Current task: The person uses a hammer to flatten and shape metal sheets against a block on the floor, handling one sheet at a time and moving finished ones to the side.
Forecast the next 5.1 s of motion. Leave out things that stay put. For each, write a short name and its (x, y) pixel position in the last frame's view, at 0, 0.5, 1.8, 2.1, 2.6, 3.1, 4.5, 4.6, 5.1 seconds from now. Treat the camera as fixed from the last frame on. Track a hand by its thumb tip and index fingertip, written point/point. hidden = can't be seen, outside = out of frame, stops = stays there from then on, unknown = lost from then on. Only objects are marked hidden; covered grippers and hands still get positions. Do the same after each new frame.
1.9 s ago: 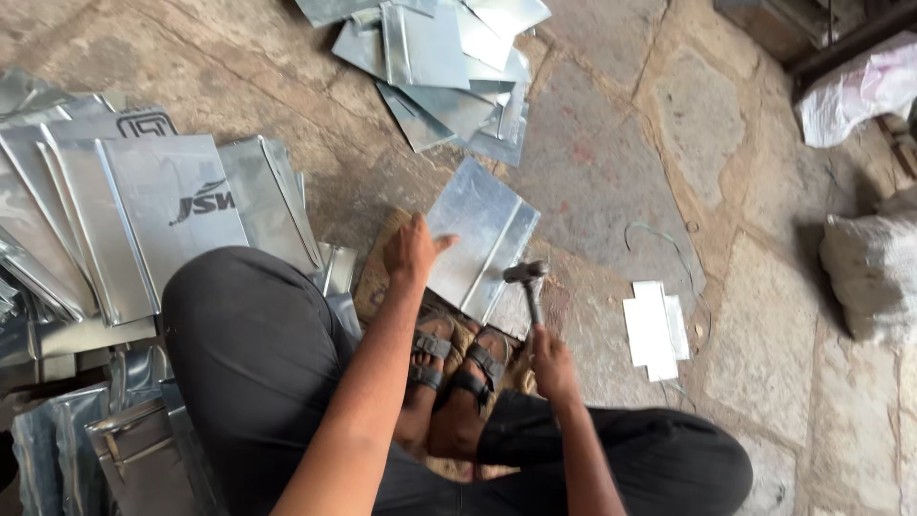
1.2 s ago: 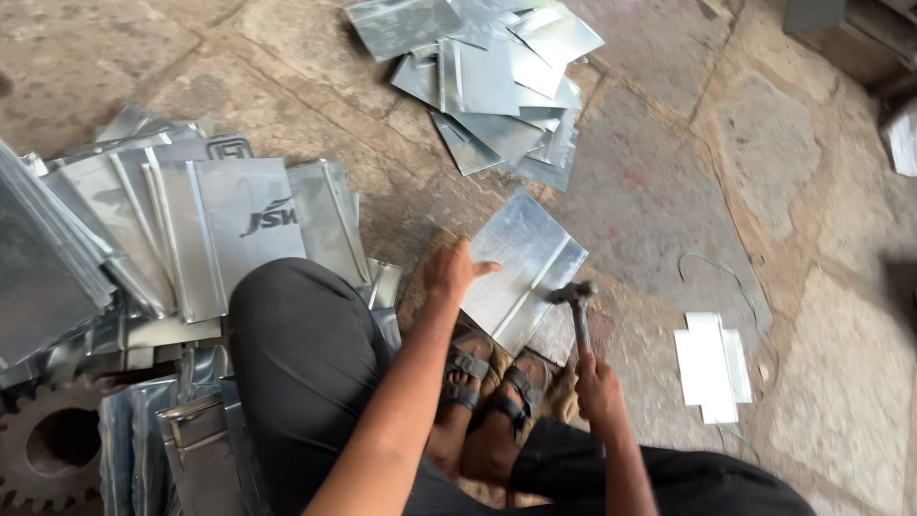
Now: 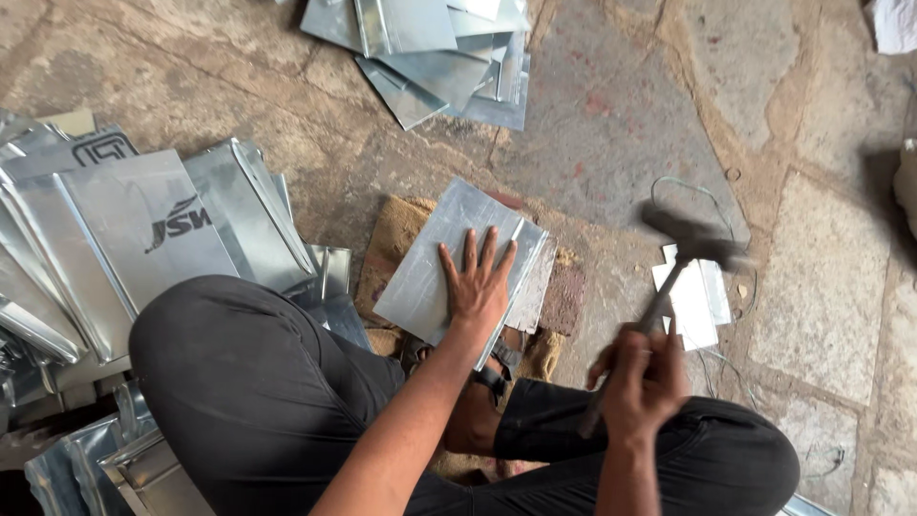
ball-peen hammer: (668, 280) (578, 258) (592, 289) (543, 301) (578, 291) (583, 311) (573, 358) (577, 352) (623, 334)
ribbed rectangular metal sheet: (461, 269) (454, 268) (454, 264) (454, 264) (456, 267) (457, 264) (490, 245) (494, 238) (484, 234)
left hand: (496, 284)/(511, 243) (492, 278)/(504, 234) (497, 278)/(504, 239) (490, 283)/(503, 241) (496, 332)/(496, 280) (501, 331)/(495, 279) (485, 251)/(466, 209) (468, 248)/(436, 215) (467, 247)/(459, 216)
right hand: (633, 342)/(662, 306) (569, 302)/(585, 276) (577, 348)/(593, 319) (538, 348)/(551, 324) (575, 349)/(587, 323) (573, 367)/(591, 341) (555, 381)/(561, 369) (556, 378)/(560, 367) (585, 394)/(570, 412)

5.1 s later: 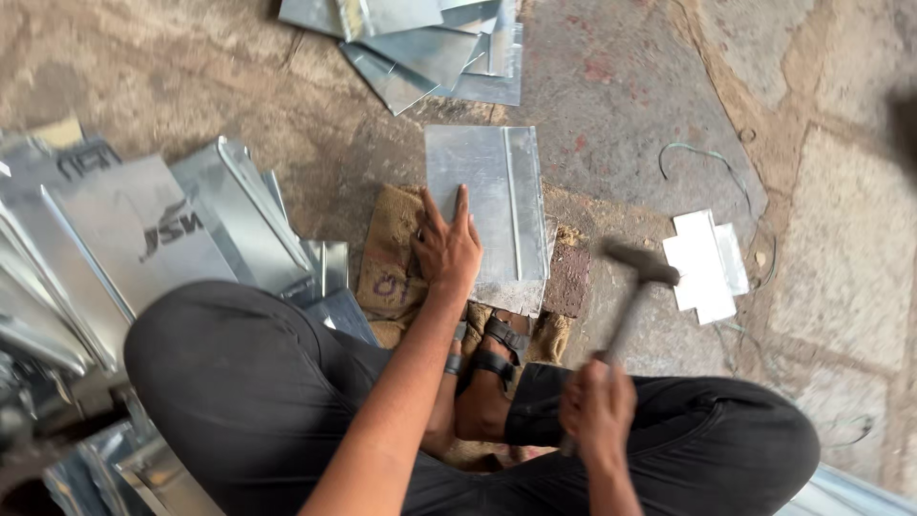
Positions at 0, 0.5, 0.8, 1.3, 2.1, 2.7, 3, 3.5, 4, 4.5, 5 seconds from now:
ball-peen hammer: (630, 298) (544, 293) (814, 309) (590, 280) (781, 370) (678, 217) (809, 406) (804, 356) (582, 253) (533, 282) (805, 434)
ribbed rectangular metal sheet: (486, 202) (485, 188) (489, 190) (485, 192) (487, 185) (483, 184) (483, 190) stops
right hand: (592, 360)/(577, 378) (546, 345)/(546, 357) (684, 407)/(650, 399) (593, 359)/(578, 386) (733, 377)/(699, 381) (657, 332)/(637, 361) (709, 387)/(670, 349) (778, 407)/(705, 398) (585, 332)/(571, 365) (552, 347)/(549, 368) (648, 411)/(624, 398)

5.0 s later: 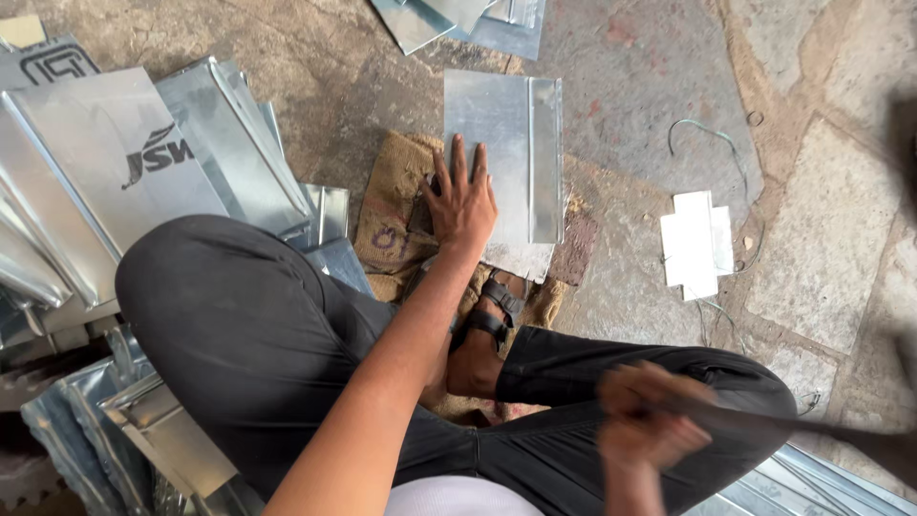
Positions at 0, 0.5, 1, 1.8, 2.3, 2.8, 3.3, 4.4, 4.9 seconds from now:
ball-peen hammer: (817, 433) (677, 286) (699, 251) (628, 275) (632, 292) (632, 277) (625, 286) (601, 280) (872, 347)
ribbed rectangular metal sheet: (503, 156) (496, 151) (499, 157) (499, 156) (491, 160) (470, 195) (531, 201) (521, 142) (530, 134)
left hand: (485, 177)/(478, 140) (483, 177)/(473, 141) (485, 176)/(473, 140) (486, 178)/(479, 141) (449, 164)/(417, 153) (455, 150)/(457, 124) (521, 157)/(507, 109) (486, 113)/(456, 106) (490, 112)/(457, 102)
right hand: (660, 397)/(633, 381) (626, 369)/(597, 367) (631, 341)/(594, 339) (594, 318)/(595, 326) (604, 328)/(600, 339) (616, 325)/(605, 334) (603, 332)/(596, 344) (574, 341)/(560, 349) (614, 338)/(600, 354)

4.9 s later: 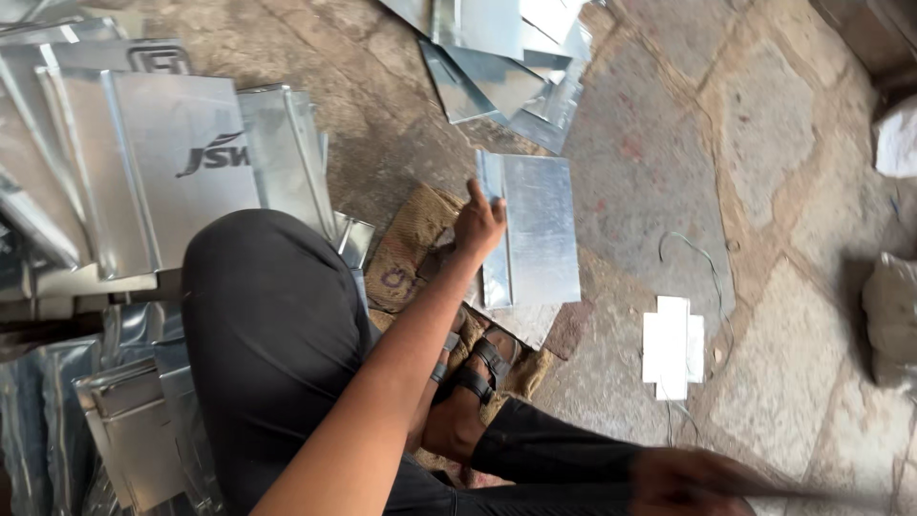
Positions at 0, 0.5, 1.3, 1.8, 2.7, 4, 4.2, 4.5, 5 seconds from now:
ball-peen hammer: (802, 492) (605, 352) (711, 344) (561, 330) (806, 456) (806, 384) (728, 438) (606, 303) (541, 316)
right hand: (572, 437)/(555, 452) (561, 415)/(553, 425) (622, 444)/(591, 446) (549, 405)/(536, 422) (691, 462)/(659, 459) (688, 448)/(653, 443) (615, 428)/(593, 425) (591, 400)/(568, 418) (545, 389)/(533, 409)

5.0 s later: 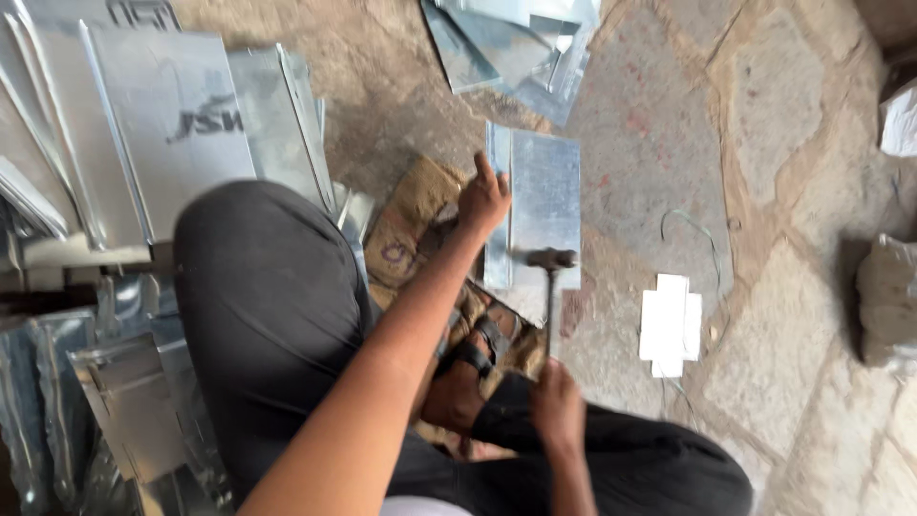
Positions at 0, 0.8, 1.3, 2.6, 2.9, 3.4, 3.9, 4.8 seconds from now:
ball-peen hammer: (553, 290) (655, 293) (562, 303) (537, 321) (568, 339) (600, 387) (604, 400) (581, 383)
ribbed rectangular metal sheet: (533, 208) (534, 201) (527, 204) (521, 211) (503, 211) (582, 240) (544, 291) (504, 244)
left hand: (504, 171)/(481, 151) (503, 169)/(482, 152) (497, 168)/(472, 147) (487, 178)/(467, 158) (464, 185)/(440, 169) (567, 260)/(600, 262) (500, 335)/(509, 317) (514, 198)/(523, 174)
right hand: (556, 363)/(544, 382) (625, 396)/(595, 411) (564, 375)/(545, 403) (536, 390)/(520, 412) (558, 399)/(533, 413) (587, 417)/(573, 431) (595, 427)/(579, 440) (566, 408)/(552, 423)

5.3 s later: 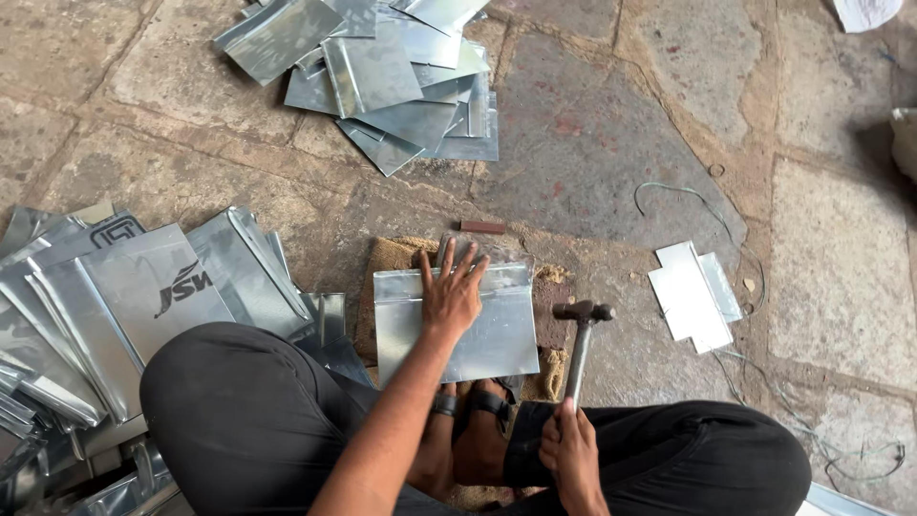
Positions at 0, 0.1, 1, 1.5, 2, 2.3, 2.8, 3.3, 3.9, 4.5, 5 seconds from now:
ball-peen hammer: (582, 341) (592, 334) (796, 296) (582, 268) (533, 297) (788, 375) (686, 214) (609, 251) (541, 283) (563, 276) (544, 301)
left hand: (472, 284)/(485, 256) (474, 283)/(473, 247) (475, 265)/(459, 233) (470, 264)/(453, 232) (465, 263)/(445, 233) (466, 263)/(447, 234) (467, 262)/(447, 235) (468, 263)/(448, 236) (466, 259)/(445, 229) (470, 256)/(449, 227) (466, 269)/(442, 237)
right hand: (571, 403)/(557, 420) (578, 411)/(564, 421) (684, 398)/(652, 400) (592, 368)/(582, 391) (560, 366)/(551, 392) (712, 405)/(682, 396) (656, 350)/(636, 365) (576, 346)/(572, 359) (565, 337)/(554, 350) (564, 338)/(558, 348) (545, 335)/(542, 345)

